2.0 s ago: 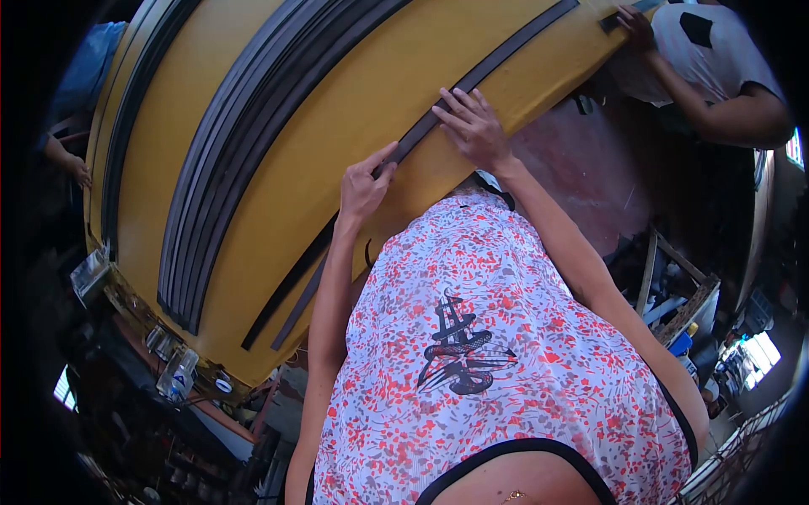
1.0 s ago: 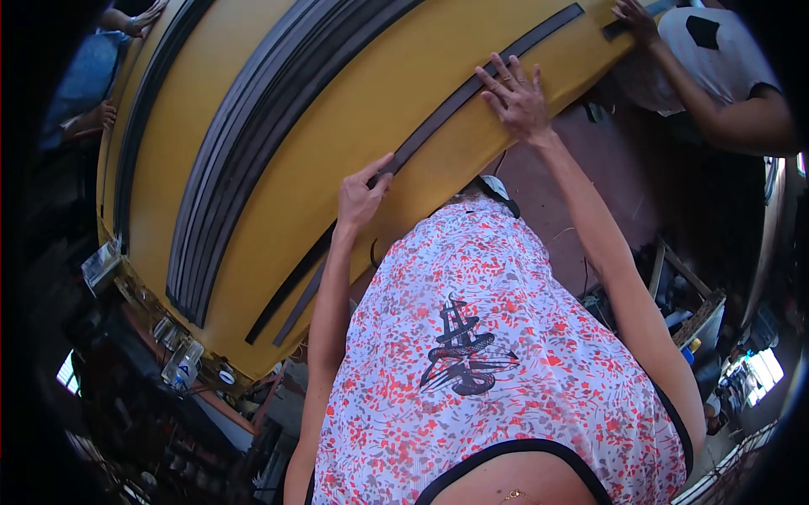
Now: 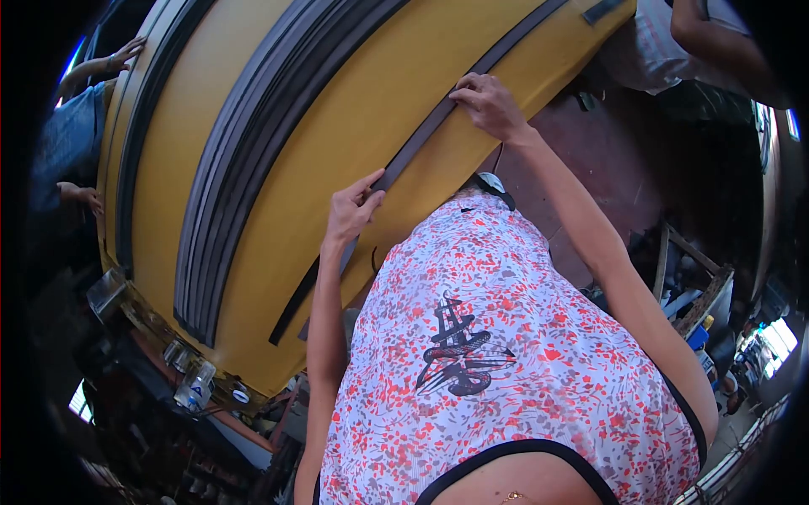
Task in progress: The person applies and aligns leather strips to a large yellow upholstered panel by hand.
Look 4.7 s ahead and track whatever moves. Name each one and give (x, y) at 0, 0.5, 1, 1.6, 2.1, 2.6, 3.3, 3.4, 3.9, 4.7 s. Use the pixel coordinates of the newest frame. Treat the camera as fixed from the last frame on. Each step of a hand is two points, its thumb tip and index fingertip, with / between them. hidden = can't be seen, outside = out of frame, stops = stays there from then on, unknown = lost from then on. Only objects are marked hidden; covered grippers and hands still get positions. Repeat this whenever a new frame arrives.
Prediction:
gray leather strip: (420, 136) (425, 137) (422, 136) (420, 138) (416, 139) (416, 139) (407, 152) (407, 152) (404, 157) (434, 116)
black leather strip: (301, 292) (306, 287) (305, 286) (303, 286) (303, 285) (302, 285) (302, 286) (302, 287) (303, 286) (319, 265)
left hand: (382, 195)/(380, 174) (393, 189)/(390, 163) (387, 190)/(387, 166) (386, 188)/(385, 164) (388, 185)/(386, 162) (387, 185)/(385, 162) (386, 185)/(386, 163) (386, 185)/(386, 163) (386, 184)/(387, 162) (410, 152)/(407, 135)
right hand: (462, 103)/(453, 97) (461, 107)/(451, 96) (456, 110)/(448, 98) (455, 111)/(445, 101) (446, 121)/(435, 111) (444, 122)/(434, 114) (427, 155)/(413, 144) (428, 153)/(410, 143) (420, 161)/(405, 149) (472, 91)/(467, 73)

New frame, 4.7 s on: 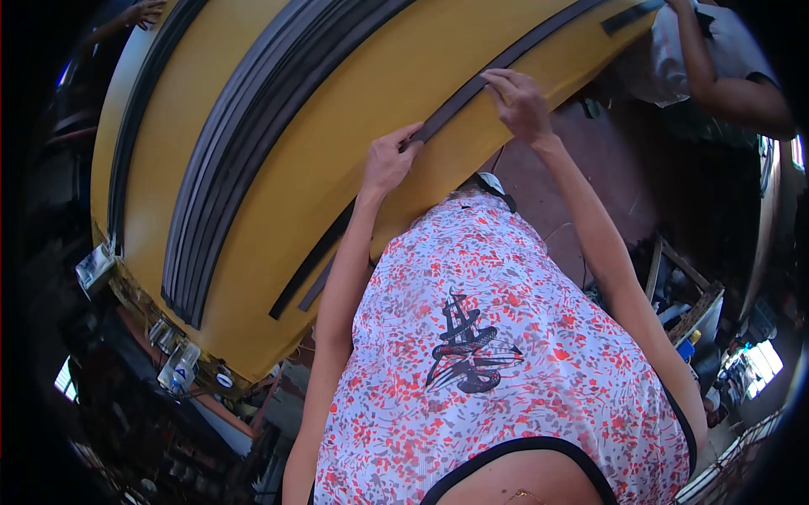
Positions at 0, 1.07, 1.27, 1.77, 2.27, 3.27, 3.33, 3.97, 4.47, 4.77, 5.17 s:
gray leather strip: (447, 110) (434, 124) (432, 128) (429, 130) (423, 138) (442, 116) (441, 115) (428, 124) (490, 73) (448, 113) (448, 116)
black leather strip: (319, 251) (306, 282) (307, 282) (306, 282) (306, 282) (303, 283) (302, 283) (301, 282) (329, 244) (314, 265) (320, 260)
left hand: (419, 144)/(418, 126) (395, 181)/(393, 155) (395, 180)/(393, 154) (393, 182)/(392, 156) (393, 183)/(393, 157) (391, 178)/(391, 152) (390, 179)/(389, 153) (381, 186)/(381, 161) (440, 128)/(437, 101) (399, 177)/(397, 153) (393, 182)/(394, 157)
right hand: (488, 89)/(485, 71) (466, 104)/(458, 97) (459, 109)/(451, 101) (459, 114)/(447, 104) (445, 131)/(435, 121) (423, 166)/(408, 145) (421, 172)/(404, 147) (470, 107)/(462, 78) (465, 108)/(455, 97) (469, 107)/(459, 96) (475, 103)/(463, 94)

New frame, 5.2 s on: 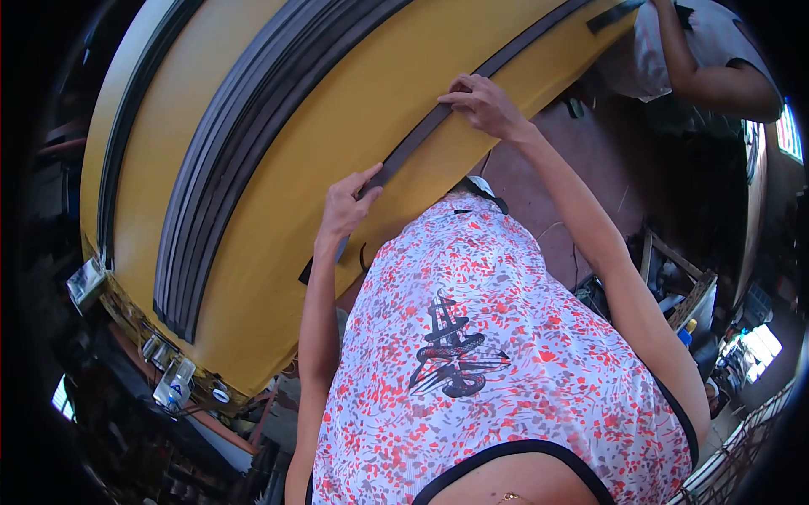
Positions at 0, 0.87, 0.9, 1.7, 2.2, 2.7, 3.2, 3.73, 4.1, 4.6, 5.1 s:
gray leather strip: (430, 122) (416, 133) (415, 134) (407, 143) (438, 108) (433, 114) (435, 115) (464, 85) (425, 125) (469, 80) (465, 82)
left hand: (377, 191)/(378, 165) (376, 191)/(375, 163) (375, 191)/(375, 163) (375, 190)/(376, 164) (375, 189)/(376, 163) (374, 189)/(374, 164) (375, 186)/(375, 162) (390, 175)/(389, 149) (367, 201)/(364, 177) stops
right hand: (457, 108)/(445, 100) (437, 128)/(426, 118) (437, 129)/(425, 119) (424, 139)/(412, 134) (421, 150)/(406, 141) (400, 187)/(380, 158) (473, 100)/(467, 71) (441, 121)/(429, 115) (444, 121)/(429, 114) (435, 122)/(427, 114) (428, 126)/(423, 118)

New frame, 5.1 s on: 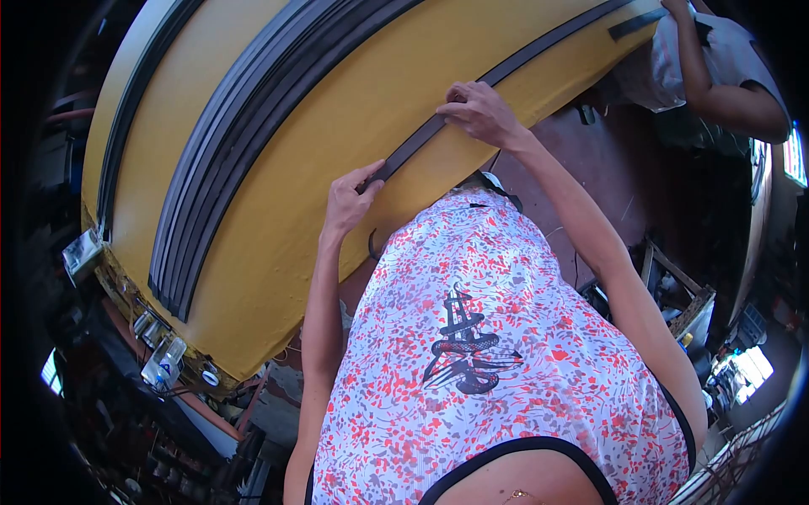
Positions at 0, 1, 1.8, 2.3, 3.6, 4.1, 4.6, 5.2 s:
gray leather strip: (489, 80) (473, 95) (469, 97) (471, 97) (468, 97) (475, 90) stops
left hand: (381, 186)/(380, 164) (378, 185)/(379, 162) (378, 187)/(378, 162) (369, 194)/(364, 175) (368, 187)/(363, 174) (376, 183)/(370, 168) (365, 195)/(350, 176) (356, 197)/(344, 184)
right hand: (449, 120)/(443, 112) (425, 142)/(411, 137) (409, 155)/(404, 152) (409, 154)/(397, 151) (389, 169)/(381, 164) (390, 168)/(381, 162) (392, 166)/(381, 160) (381, 170)/(371, 167)

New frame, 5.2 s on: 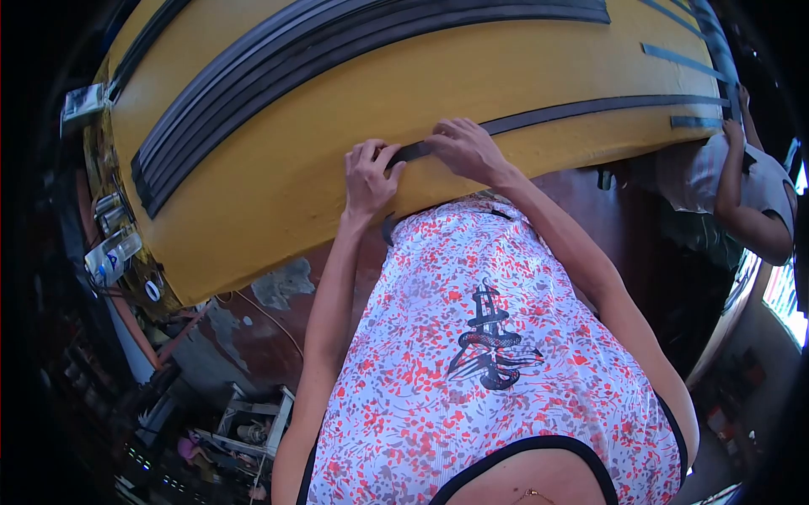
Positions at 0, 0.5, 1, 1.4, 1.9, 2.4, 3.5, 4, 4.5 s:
gray leather strip: (523, 120) (526, 118) (527, 115) (449, 134) stops
left hand: (401, 164)/(396, 147) (403, 164)/(399, 147) (375, 154)/(372, 149) (310, 181)/(285, 167) (325, 204)/(313, 181) (263, 229)/(249, 211) (274, 184)/(259, 177) (274, 194)/(258, 186) (275, 215)/(265, 205)
right hand: (438, 151)/(431, 143) (440, 152)/(432, 146) (447, 162)/(432, 144) (478, 152)/(472, 124) (477, 159)/(468, 132) (476, 162)/(468, 133) (764, 193)/(764, 194) (717, 168)/(715, 164) (383, 183)/(379, 200)

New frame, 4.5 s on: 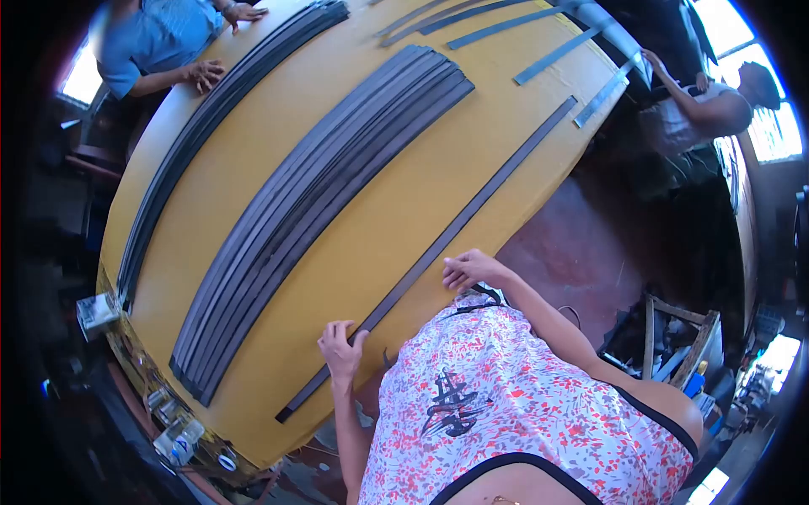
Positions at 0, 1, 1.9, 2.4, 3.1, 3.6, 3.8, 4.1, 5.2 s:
gray leather strip: (430, 255) (416, 279) (333, 239) (330, 236) (320, 252) (330, 233) stops
left hand: (364, 331)/(351, 326) (293, 414)/(291, 412) (217, 402)/(214, 400) (216, 401)/(212, 397) (215, 396)/(210, 396) (233, 390)/(225, 396) (277, 383)/(267, 389) (275, 382)/(266, 386) (301, 355)/(289, 361)
right hand: (447, 257)/(448, 275) (542, 134)/(534, 130) (457, 96)/(467, 95) (458, 110)/(481, 103) (424, 143)/(434, 114) (381, 202)/(367, 176) (398, 195)/(391, 166) (489, 173)/(501, 153) (541, 152)/(549, 138)

